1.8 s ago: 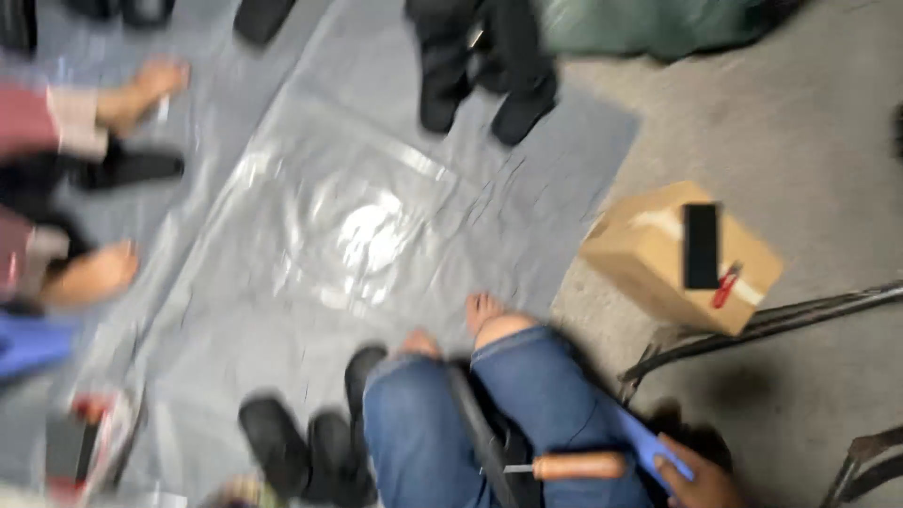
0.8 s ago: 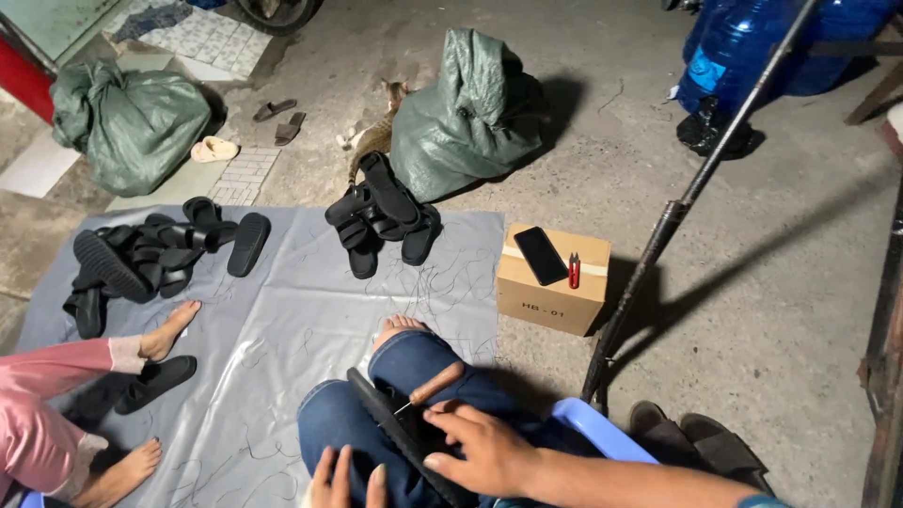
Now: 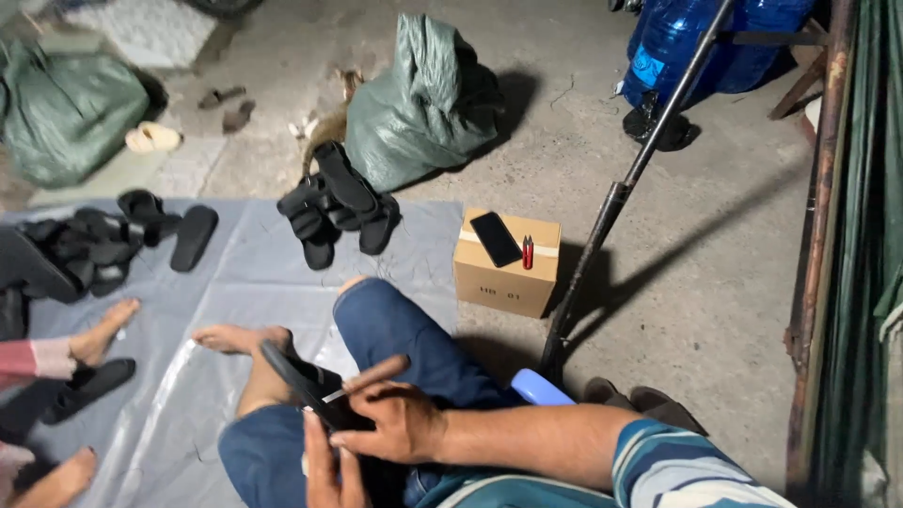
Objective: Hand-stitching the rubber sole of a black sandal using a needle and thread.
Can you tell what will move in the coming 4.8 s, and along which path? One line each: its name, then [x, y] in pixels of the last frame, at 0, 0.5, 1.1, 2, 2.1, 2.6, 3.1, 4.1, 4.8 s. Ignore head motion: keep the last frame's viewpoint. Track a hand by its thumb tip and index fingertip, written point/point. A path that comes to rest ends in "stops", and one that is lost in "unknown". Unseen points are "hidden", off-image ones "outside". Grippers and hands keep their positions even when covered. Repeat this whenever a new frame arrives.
black rubber sandal: [313, 391] [353, 373] [328, 358] [286, 382] [268, 383] [249, 399] [250, 407] [249, 391] [249, 392]
wooden-handled stitching awl: [370, 377] [370, 377] [370, 377] [370, 377] [370, 377] [330, 378] [331, 383] [336, 379] [336, 367]
black stitching thread: hidden hidden hidden hidden hidden [292, 416] [283, 415] [306, 399] hidden
left hand: [345, 451]/[317, 426] [373, 432]/[349, 400] [364, 412]/[340, 382] [309, 422]/[307, 414] [305, 428]/[307, 416] [283, 427]/[288, 419] [292, 424]/[279, 407] [301, 407]/[300, 404] [311, 428]/[312, 414]
right hand: [340, 439]/[355, 414] [373, 422]/[393, 412] [368, 401]/[386, 390] [370, 440]/[359, 394] [374, 441]/[373, 418] [329, 392]/[303, 386] [327, 397]/[302, 393] [317, 392]/[314, 393] [411, 223]/[417, 237]

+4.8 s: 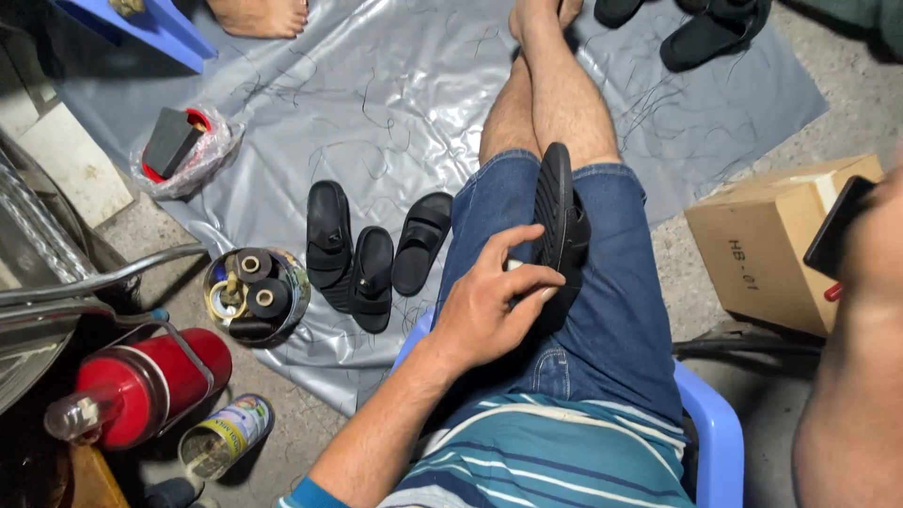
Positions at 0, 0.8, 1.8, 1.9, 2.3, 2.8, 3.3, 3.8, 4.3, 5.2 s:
black rubber sandal: [560, 230] [564, 227] [558, 225] [557, 225] [552, 224] [548, 208] [554, 220] [563, 218] [564, 224] [567, 229]
wooden-handled stitching awl: [611, 253] [618, 237] [603, 240] [603, 241] [604, 241] [604, 241] [610, 244] [594, 247] [605, 251] [627, 259]
black stitching thread: hidden hidden [581, 243] [581, 243] [566, 243] [547, 243] [530, 243] [555, 225] [603, 232] [576, 241]
left hand: [545, 293]/[560, 283] [560, 276]/[558, 225] [559, 254]/[550, 234] [558, 254]/[548, 234] [553, 253]/[549, 234] [558, 251]/[551, 232] [497, 258]/[503, 256] [553, 244]/[545, 214] [563, 249]/[579, 196] [558, 238]/[568, 229]
right hand: [902, 174]/[861, 191] [594, 223]/[589, 215] [633, 249]/[580, 223] [628, 246]/[576, 224] [616, 256]/[579, 218] [588, 227]/[569, 213] [606, 235]/[586, 216] [610, 243]/[586, 222] [694, 236]/[631, 202] [593, 249]/[587, 250]

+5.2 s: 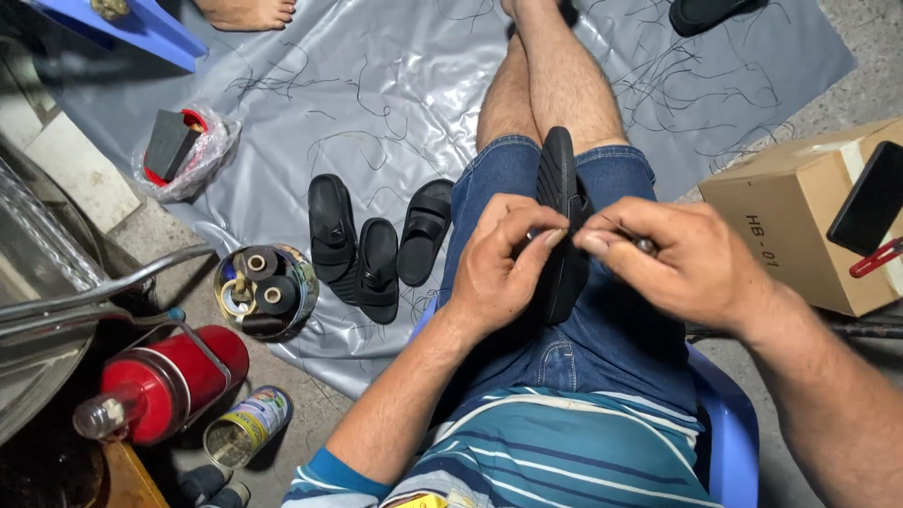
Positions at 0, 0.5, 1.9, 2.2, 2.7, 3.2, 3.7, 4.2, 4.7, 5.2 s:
black rubber sandal: [562, 223] [563, 221] [560, 217] [560, 217] [558, 210] [553, 200] [551, 186] [566, 205] [564, 209] [569, 215]
wooden-handled stitching awl: [635, 243] [675, 207] [747, 112] [687, 154] [609, 209] [605, 205] [600, 202] [623, 207] [604, 212] [609, 220]
black stitching thread: [571, 236] [592, 234] hidden hidden hidden hidden hidden [552, 210] [557, 206] [610, 205]
left hand: [553, 233]/[563, 223] [555, 262]/[543, 221] [485, 224]/[506, 229] [502, 223]/[494, 204] [565, 245]/[549, 219] [563, 238]/[558, 218] [574, 234]/[568, 214] [534, 240]/[545, 235] [551, 226]/[546, 191] [587, 246]/[587, 181]
right hand: [589, 244]/[584, 245] [627, 218]/[623, 218] [690, 114]/[698, 141] [671, 208]/[629, 177] [638, 213]/[580, 204] [619, 226]/[584, 195] [600, 209]/[597, 194] [633, 215]/[608, 196] [610, 225]/[592, 200] [709, 216]/[640, 182]

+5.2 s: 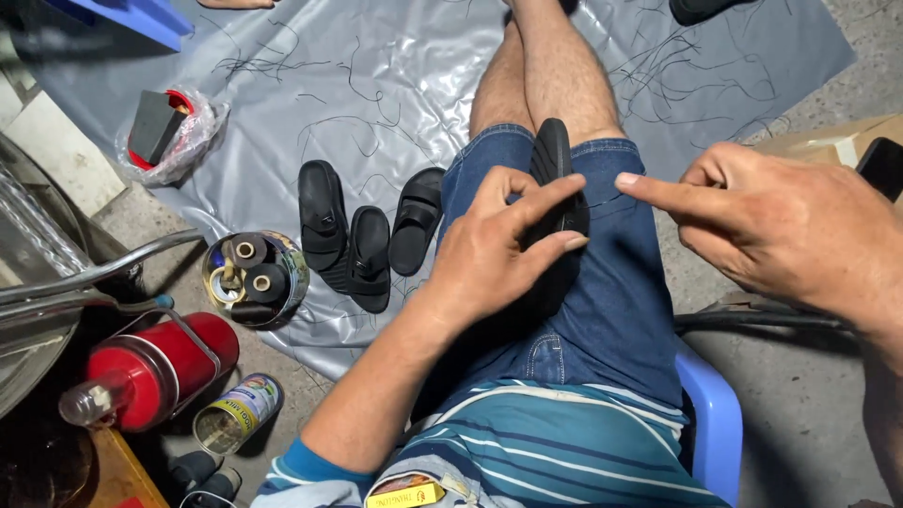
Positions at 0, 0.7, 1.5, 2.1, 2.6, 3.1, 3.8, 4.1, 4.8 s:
black rubber sandal: [559, 212] [557, 208] [558, 213] [554, 216] [552, 207] [547, 183] [565, 202] [564, 200] [567, 193]
wooden-handled stitching awl: [599, 217] [606, 228] [674, 117] [632, 168] [606, 199] [603, 195] [624, 192] [616, 199] [603, 199]
black stitching thread: [600, 202] [575, 237] [589, 191] hidden hidden hidden [549, 208] [560, 193] [567, 189]
left hand: [576, 244]/[577, 177] [555, 256]/[563, 245] [561, 263]/[551, 194] [454, 199]/[450, 179] [562, 235]/[548, 207] [565, 230]/[556, 207] [521, 235]/[527, 230] [549, 210]/[546, 173] [565, 213]/[580, 163]
right hand: [699, 214]/[630, 179] [586, 233]/[596, 221] [637, 102]/[634, 122] [674, 184]/[633, 143] [642, 202]/[578, 190] [620, 194]/[580, 185] [643, 202]/[609, 181] [639, 207]/[608, 189] [623, 209]/[597, 189]

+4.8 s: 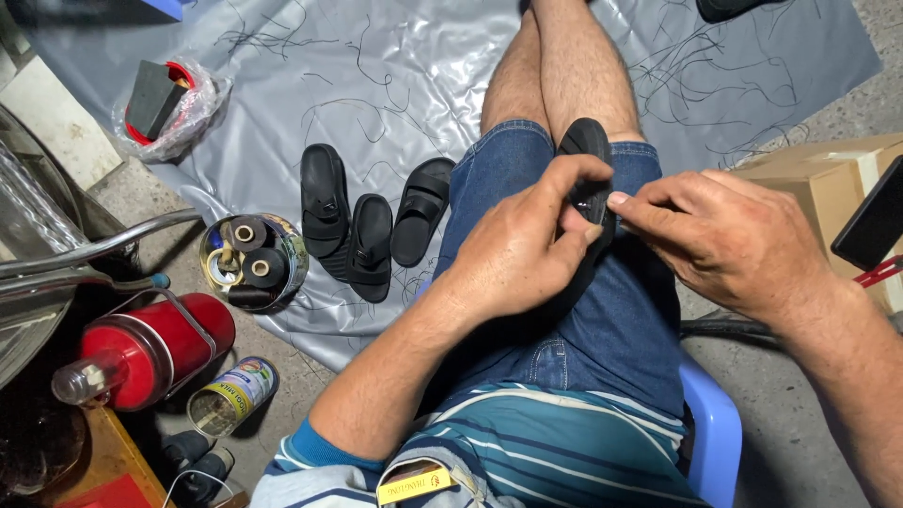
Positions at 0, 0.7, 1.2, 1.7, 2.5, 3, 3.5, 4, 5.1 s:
black rubber sandal: [584, 205] [579, 219] [587, 227] [579, 205] [579, 233] [572, 230] [581, 192] [566, 232] [578, 211]
wooden-handled stitching awl: [621, 212] [665, 214] [704, 215] [625, 234] [698, 129] [685, 121] [625, 256] [677, 295] hidden
black stitching thread: [586, 202] [631, 204] [614, 203] [598, 232] [616, 186] [600, 193] [556, 230] hidden hidden
left hand: [582, 227]/[601, 175] [614, 231]/[625, 164] [590, 209]/[601, 204] [578, 251]/[589, 235] [583, 282]/[579, 213] [549, 239]/[558, 201] [575, 267]/[565, 203] [403, 221]/[435, 232] [571, 269]/[578, 205]
right hand: [640, 224]/[616, 202] [723, 229]/[652, 189] [640, 206]/[625, 186] [609, 230]/[613, 204] [651, 143]/[647, 153] [636, 131]/[629, 140] [595, 241]/[593, 242] [658, 304]/[645, 302] [644, 272]/[608, 229]

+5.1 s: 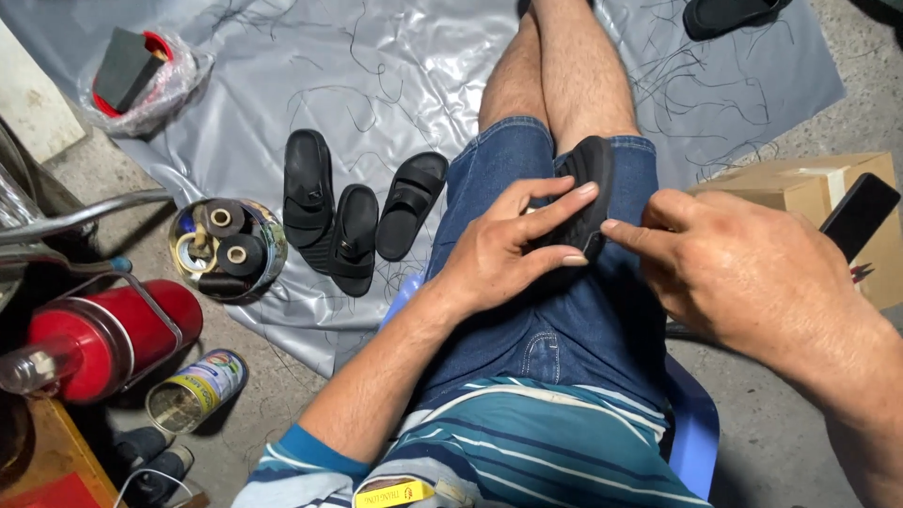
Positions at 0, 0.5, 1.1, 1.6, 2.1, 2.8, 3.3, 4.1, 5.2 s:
black rubber sandal: [581, 205] [608, 195] [599, 198] [583, 208] [579, 211] stops
wooden-handled stitching awl: hidden hidden [633, 231] [621, 237] [630, 242] [645, 251] [605, 249] [711, 161] [612, 242]
black stitching thread: hidden hidden hidden [591, 246] [598, 243] [607, 239] [585, 253] [616, 213] hidden
left hand: [578, 259]/[590, 195] [605, 261]/[613, 196] [598, 258]/[574, 158] [559, 270]/[573, 258] [560, 260]/[631, 207] [585, 242]/[597, 226] [565, 279]/[577, 269] [551, 270]/[564, 226] [561, 257]/[575, 200]
right hand: [648, 265]/[614, 222] [675, 245]/[639, 228] [649, 237]/[632, 219] [642, 256]/[614, 224] [633, 273]/[613, 230] [627, 263]/[613, 221] [599, 256]/[608, 240] [680, 145]/[672, 166] [647, 263]/[602, 234]

